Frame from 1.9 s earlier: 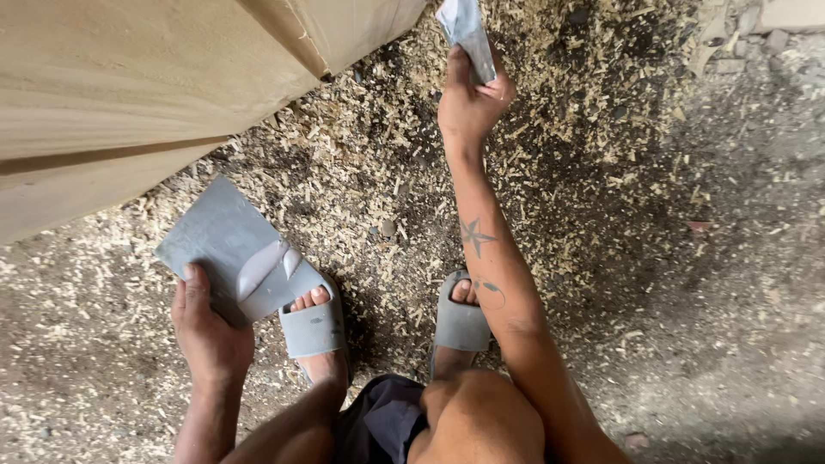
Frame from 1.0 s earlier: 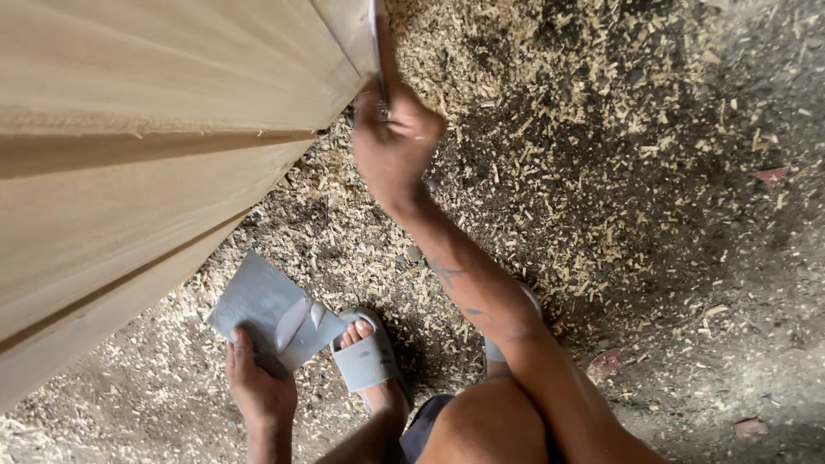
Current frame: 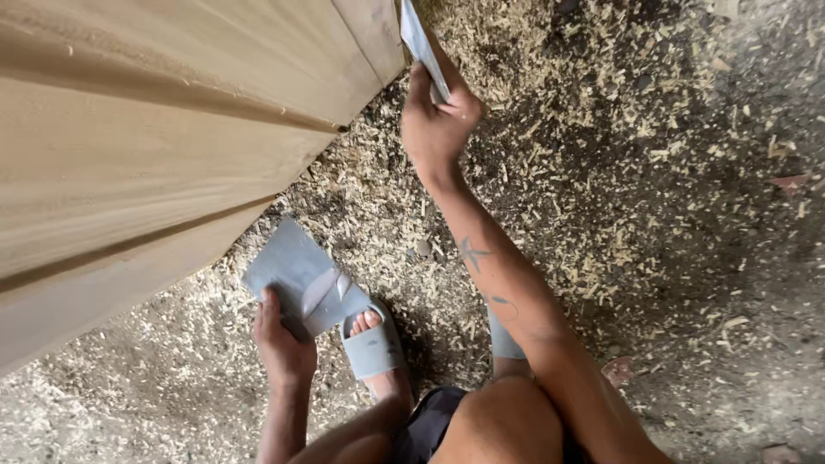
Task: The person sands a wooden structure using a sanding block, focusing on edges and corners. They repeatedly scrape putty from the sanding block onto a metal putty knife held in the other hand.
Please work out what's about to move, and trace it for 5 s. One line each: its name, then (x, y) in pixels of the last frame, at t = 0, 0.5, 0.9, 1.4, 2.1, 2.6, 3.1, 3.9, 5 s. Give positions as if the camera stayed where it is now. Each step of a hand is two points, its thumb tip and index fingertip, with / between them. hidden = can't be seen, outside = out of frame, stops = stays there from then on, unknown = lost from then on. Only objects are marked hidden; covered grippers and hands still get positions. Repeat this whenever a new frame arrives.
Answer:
large metal putty plate: (302, 277) (288, 275) (277, 288) (278, 287) (295, 294) (293, 311) (313, 251) (297, 270) (236, 284)
small metal putty scraper: (423, 46) (410, 100) (414, 73) (393, 68) (425, 75) (442, 173) (388, 277) (378, 287) (378, 213)
left hand: (266, 303)/(280, 294) (254, 293)/(274, 279) (238, 300)/(260, 288) (243, 299)/(261, 288) (258, 305)/(270, 289) (259, 327)/(278, 317) (291, 283)/(318, 274) (272, 298)/(287, 274) (202, 319)/(228, 311)
right hand: (419, 65)/(415, 43) (405, 104)/(400, 80) (412, 89)/(412, 76) (388, 84)/(399, 59) (418, 78)/(422, 62) (435, 177)/(434, 164) (387, 282)/(370, 286) (374, 292)/(369, 280) (366, 228)/(369, 226)

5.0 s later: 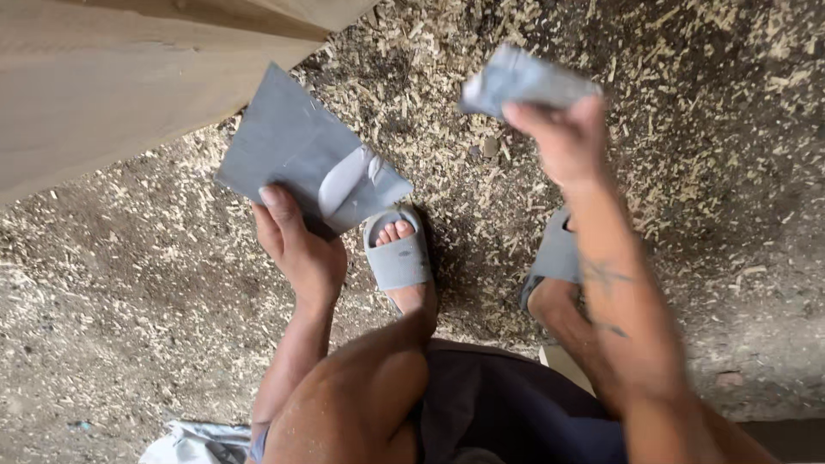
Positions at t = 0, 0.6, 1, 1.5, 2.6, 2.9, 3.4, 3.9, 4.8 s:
large metal putty plate: (307, 155) (269, 206) (273, 204) (268, 223) (314, 179) (333, 152) (308, 173) (273, 205) (272, 202)
small metal putty scraper: (526, 86) (409, 30) (406, 22) (405, 12) (536, 72) (479, 148) (427, 195) (426, 30) (403, 9)
left hand: (265, 196)/(291, 190) (226, 239)/(236, 207) (229, 235)/(237, 206) (221, 252)/(237, 223) (275, 204)/(280, 176) (296, 187)/(302, 163) (277, 214)/(276, 177) (247, 233)/(255, 194) (239, 226)/(252, 192)
right hand: (501, 106)/(504, 104) (405, 41)/(420, 31) (398, 32)/(409, 21) (392, 28)/(400, 9) (522, 101)/(535, 78) (475, 153)/(467, 136) (409, 223)/(411, 206) (415, 47)/(428, 36) (390, 25)/(398, 11)

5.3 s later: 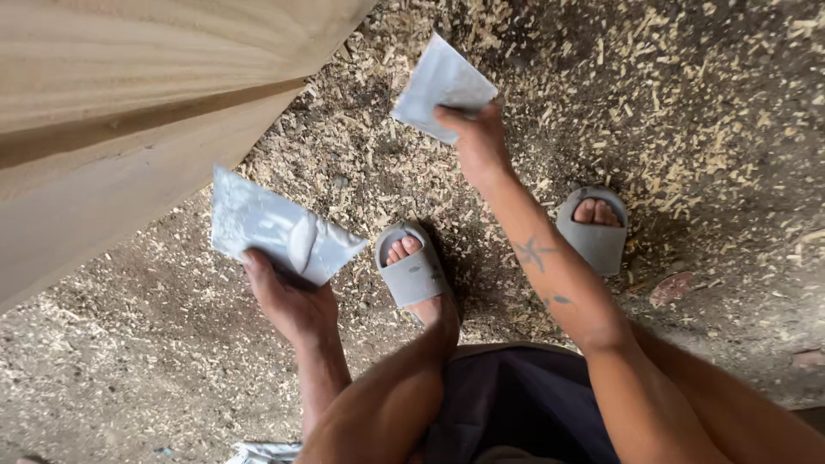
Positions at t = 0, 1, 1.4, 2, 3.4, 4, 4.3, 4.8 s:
large metal putty plate: (278, 229) (273, 218) (296, 218) (312, 203) (327, 191) (338, 161) (361, 147) (304, 191)
small metal putty scraper: (441, 89) (485, 71) outside outside outside (512, 129) (478, 183) (465, 10)
left hand: (245, 256)/(257, 223) (234, 271)/(238, 242) (259, 244)/(265, 223) (269, 221)/(280, 200) (287, 210)/(296, 185) (298, 205)/(302, 192) (326, 188)/(341, 165) (261, 223)/(263, 198)
right hand: (433, 116)/(436, 104) (482, 87)/(480, 100) outside outside outside (504, 151)/(507, 133) (470, 199)/(455, 202) (455, 26)/(462, 15)

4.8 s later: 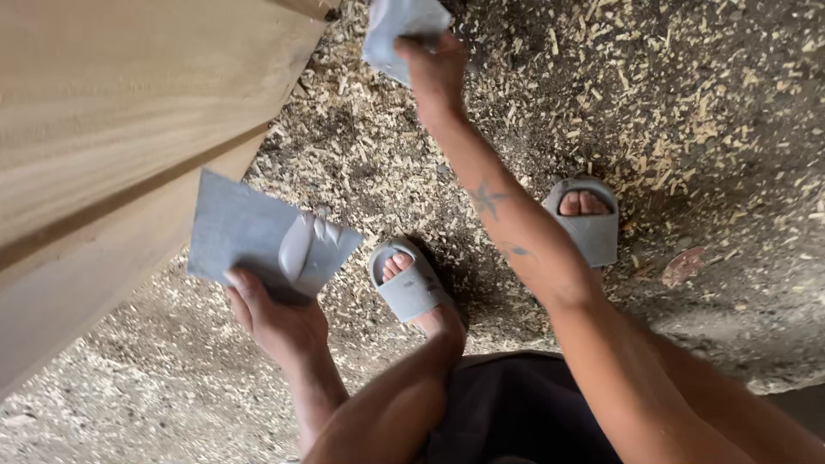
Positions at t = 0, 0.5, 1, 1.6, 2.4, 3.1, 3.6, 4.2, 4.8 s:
large metal putty plate: (267, 237) (279, 258) (268, 259) (262, 316) (259, 346) (230, 343) (247, 324) (247, 332) (250, 323)
small metal putty scraper: (401, 32) (360, 22) (381, 19) (349, 37) (322, 44) (346, 21) (366, 41) (365, 13) (351, 91)
left hand: (223, 278)/(233, 249) (235, 284)/(247, 260) (229, 292)/(245, 263) (225, 352)/(237, 331) (230, 380)/(243, 347) (199, 382)/(211, 341) (216, 358)/(229, 321) (215, 365)/(232, 327) (219, 357)/(235, 319)
right hand: (394, 50)/(400, 37) (344, 25)/(348, 23) (375, 24)/(379, 12) (342, 50)/(362, 42) (317, 63)/(317, 52) (345, 51)/(370, 27) (357, 63)/(362, 57) (366, 22)/(354, 7) (348, 110)/(352, 98)

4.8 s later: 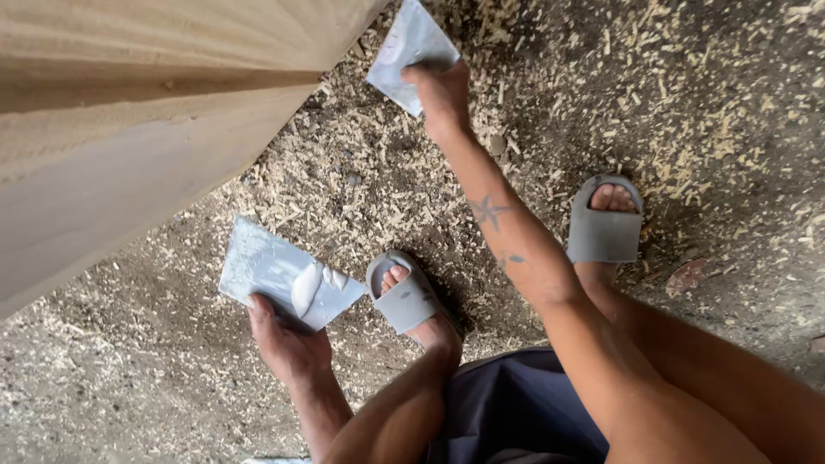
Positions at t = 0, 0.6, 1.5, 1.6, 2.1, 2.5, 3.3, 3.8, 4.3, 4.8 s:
large metal putty plate: (285, 275) (288, 288) (279, 286) (289, 292) (273, 293) (280, 317) (270, 314) (268, 328) (259, 294) (258, 307)
small metal putty scraper: (410, 57) (365, 46) (356, 48) (352, 56) (385, 63) (365, 69) (392, 76) (378, 22) (408, 35) (351, 223)
left hand: (251, 305)/(267, 270) (252, 314)/(272, 279) (245, 311)/(265, 283) (254, 319)/(271, 289) (238, 322)/(250, 286) (248, 343)/(260, 308) (236, 353)/(248, 315) (235, 367)/(245, 332) (230, 339)/(242, 295) (228, 345)/(252, 322)
right hand: (405, 75)/(409, 65) (348, 65)/(355, 56) (338, 73)/(343, 58) (329, 82)/(332, 67) (382, 82)/(390, 63) (354, 88)/(357, 78) (390, 110)/(396, 77) (365, 52)/(361, 40) (407, 73)/(408, 60) (335, 220)/(333, 216)

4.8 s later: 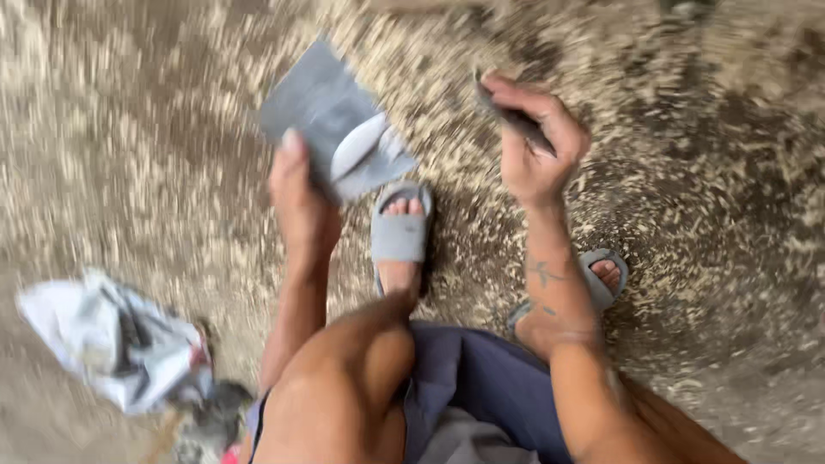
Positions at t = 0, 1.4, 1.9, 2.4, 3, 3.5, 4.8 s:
large metal putty plate: (334, 122) (327, 112) (328, 113) (323, 122) (270, 102) (315, 120) (232, 119)
small metal putty scraper: (512, 116) (596, 37) (573, 64) (399, 162) (412, 182) (404, 169) (420, 57)
left hand: (284, 131)/(311, 133) (288, 115)/(307, 107) (283, 119)/(307, 101) (293, 146)/(313, 131) (228, 128)/(250, 100) (275, 150)/(295, 117) (191, 155)/(202, 126)
right hand: (502, 102)/(502, 97) (589, 46)/(588, 37) (565, 66)/(573, 48) (386, 177)/(373, 173) (393, 209)/(393, 195) (382, 201)/(394, 174) (412, 71)/(428, 51)

